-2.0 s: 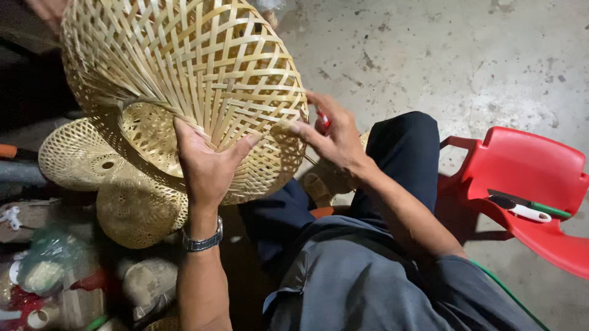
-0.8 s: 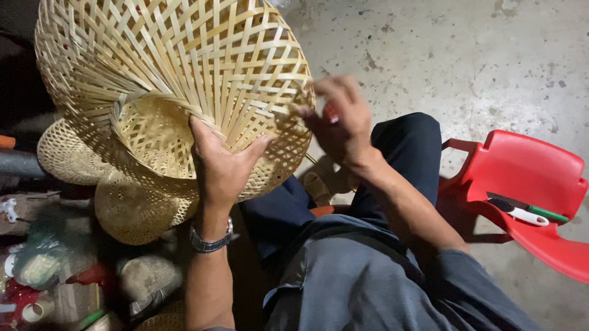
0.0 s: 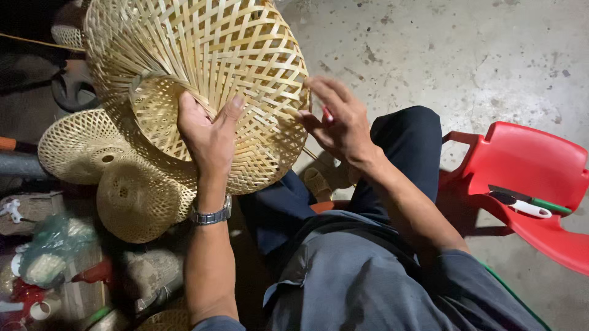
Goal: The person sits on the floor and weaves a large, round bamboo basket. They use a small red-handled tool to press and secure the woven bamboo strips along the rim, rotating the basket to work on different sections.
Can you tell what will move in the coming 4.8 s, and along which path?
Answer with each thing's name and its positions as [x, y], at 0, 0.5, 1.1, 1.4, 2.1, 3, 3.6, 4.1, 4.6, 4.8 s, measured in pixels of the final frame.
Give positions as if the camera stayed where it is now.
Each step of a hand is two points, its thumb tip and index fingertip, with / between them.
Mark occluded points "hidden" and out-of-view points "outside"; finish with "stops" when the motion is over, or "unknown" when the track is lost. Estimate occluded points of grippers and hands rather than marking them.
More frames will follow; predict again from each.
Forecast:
large woven bamboo basket: [195, 87] [188, 91] [196, 84] [178, 69] [177, 88] [159, 86] [199, 88] [191, 89] [192, 86] [192, 78]
knife with red band and wooden handle: [329, 118] [313, 125] [329, 112] [324, 134] [317, 113] [303, 123] [319, 115] [311, 118] [327, 113] [323, 118]
left hand: [240, 91]/[211, 76] [234, 98]/[210, 79] [224, 106]/[201, 77] [202, 96]/[175, 70] [212, 97]/[194, 89] [235, 103]/[212, 103] [209, 68]/[186, 66] [204, 78]/[185, 85] [206, 87]/[185, 71] [206, 89]/[191, 75]
right hand: [300, 115]/[310, 84] [297, 114]/[299, 86] [292, 118]/[302, 78] [291, 125]/[296, 96] [283, 114]/[293, 93] [273, 124]/[277, 105] [288, 117]/[292, 86] [288, 118]/[290, 99] [297, 108]/[305, 86] [294, 116]/[295, 85]

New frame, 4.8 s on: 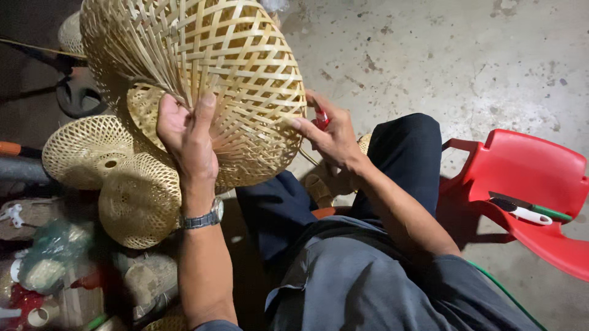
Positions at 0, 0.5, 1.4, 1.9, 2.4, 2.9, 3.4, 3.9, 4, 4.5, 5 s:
large woven bamboo basket: [195, 85] [183, 83] [192, 92] [181, 97] [178, 96] [158, 96] [149, 97] [165, 99] [169, 98] [200, 104] [159, 101]
knife with red band and wooden handle: [323, 123] [332, 110] [321, 107] [342, 108] [326, 106] [342, 111] [341, 109] [328, 144] [318, 147] [313, 110] [333, 115]
left hand: [208, 96]/[194, 82] [220, 98]/[204, 101] [229, 113]/[204, 82] [234, 115]/[206, 99] [229, 120]/[201, 94] [238, 123]/[206, 108] [243, 126]/[211, 116] [249, 119]/[218, 110] [249, 118]/[218, 106] [230, 107]/[217, 110] [243, 118]/[224, 113]
right hand: [295, 121]/[296, 91] [307, 94]/[303, 76] [298, 111]/[284, 87] [302, 121]/[290, 89] [308, 113]/[304, 72] [303, 114]/[303, 71] [292, 115]/[292, 63] [278, 153]/[255, 133] [282, 156]/[262, 138] [308, 113]/[306, 84] [293, 122]/[303, 68]

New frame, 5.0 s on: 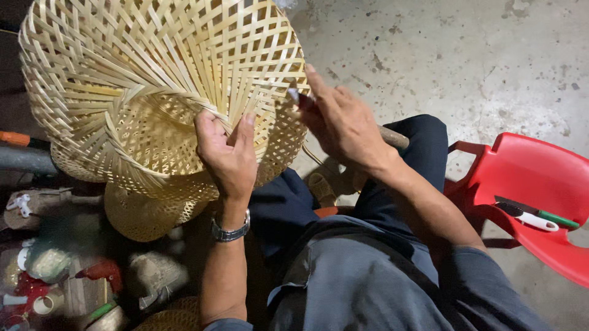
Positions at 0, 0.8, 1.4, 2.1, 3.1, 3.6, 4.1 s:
large woven bamboo basket: [166, 97] [152, 99] [168, 99] [179, 96] [153, 90] [189, 98] [185, 98]
knife with red band and wooden handle: [341, 115] [335, 120] [339, 122] [346, 97] [351, 118] [348, 113] [346, 97]
left hand: [249, 116]/[230, 110] [257, 117]/[233, 106] [253, 122]/[232, 104] [241, 118]/[223, 108] [246, 123]/[224, 112] [244, 124]/[226, 114] [234, 128]/[219, 115]
right hand: [300, 121]/[312, 66] [289, 121]/[308, 57] [287, 119]/[274, 80] [329, 95]/[346, 46] [301, 115]/[322, 46] [311, 115]/[294, 87] [326, 102]/[326, 74]

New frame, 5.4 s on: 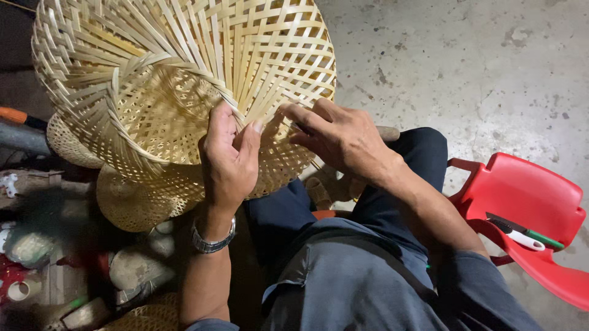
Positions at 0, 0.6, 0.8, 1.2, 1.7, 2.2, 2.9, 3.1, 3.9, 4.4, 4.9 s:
large woven bamboo basket: [184, 87] [189, 91] [190, 90] [194, 90] [194, 84] [199, 81] [211, 80] [210, 80] [212, 95] [210, 82] [208, 75]
knife with red band and wooden handle: [342, 132] [340, 131] [341, 131] [339, 138] [349, 138] [336, 122] [343, 97] [347, 93] [349, 93] [338, 87] [362, 114]
left hand: [254, 123]/[243, 95] [259, 122]/[247, 103] [260, 123]/[247, 106] [253, 127]/[240, 109] [254, 121]/[237, 109] [244, 120]/[227, 109] [245, 135]/[228, 121] [246, 135]/[230, 122] [247, 139]/[233, 128] [256, 136]/[240, 130] [269, 138]/[246, 110]
right hand: [294, 141]/[284, 103] [295, 142]/[286, 107] [295, 143]/[286, 108] [296, 145]/[275, 111] [288, 154]/[297, 92] [316, 127]/[327, 74] [308, 112]/[314, 83] [308, 111]/[318, 81] [314, 113]/[323, 91] [304, 99]/[309, 85] [354, 93]/[356, 86]

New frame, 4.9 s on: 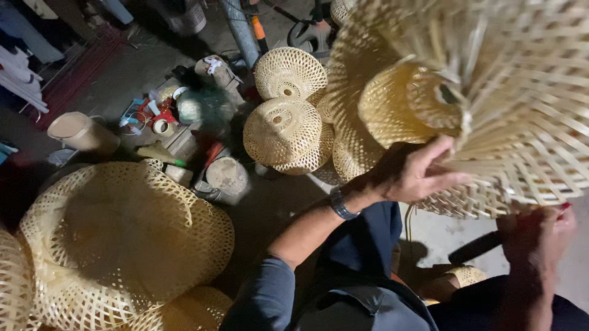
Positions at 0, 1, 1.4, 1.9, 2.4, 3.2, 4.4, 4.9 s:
large woven bamboo basket: [465, 106] [440, 110] [442, 110] [439, 114] [449, 107] [448, 103] [441, 83] [440, 78]
knife with red band and wooden handle: [520, 230] [456, 268] [499, 251] [528, 238] [533, 207] [525, 197] [526, 192] [516, 187]
left hand: [463, 183]/[460, 149] [453, 122]/[442, 107] [452, 122]/[442, 107] [451, 119]/[430, 114] [456, 108]/[449, 90] [454, 123]/[436, 110] [458, 144]/[450, 120] [464, 155]/[461, 131]
right hand: [530, 208]/[539, 204] [466, 247]/[451, 243] [489, 228]/[480, 225] [504, 221]/[507, 208] [502, 181]/[545, 164] [483, 181]/[520, 165] [491, 175]/[520, 165] [481, 175]/[516, 150]

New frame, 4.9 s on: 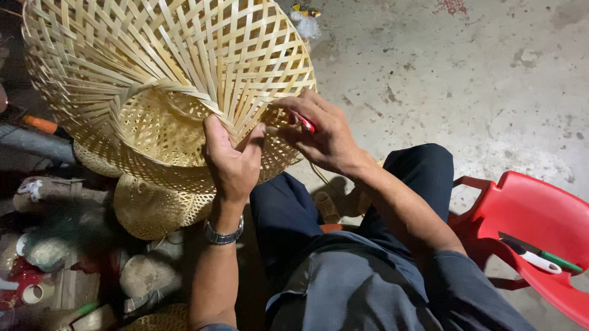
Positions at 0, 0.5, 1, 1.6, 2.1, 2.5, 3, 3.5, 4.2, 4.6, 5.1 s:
large woven bamboo basket: [171, 92] [171, 83] [198, 108] [166, 108] [174, 110] [200, 118] [210, 118] [214, 119] [210, 119] [184, 127] [165, 125]
knife with red band and wooden handle: [306, 124] [346, 111] [335, 134] [332, 131] [337, 133] [334, 135] [346, 139] [352, 140] [317, 142] [305, 135] [291, 132]
left hand: [261, 125]/[239, 113] [260, 134]/[238, 124] [232, 106]/[210, 83] [252, 111]/[237, 95] [257, 111]/[245, 93] [258, 116]/[250, 100] [262, 122]/[249, 104] [264, 118]/[252, 103] [256, 115]/[235, 94] [237, 111]/[230, 115] [246, 117]/[222, 101]
right hand: [280, 133]/[277, 100] [314, 106]/[337, 60] [313, 127]/[317, 108] [294, 136]/[291, 90] [290, 141]/[273, 105] [302, 143]/[272, 121] [315, 147]/[279, 126] [321, 147]/[286, 126] [306, 145]/[300, 111] [297, 143]/[299, 100] [285, 142]/[285, 91]

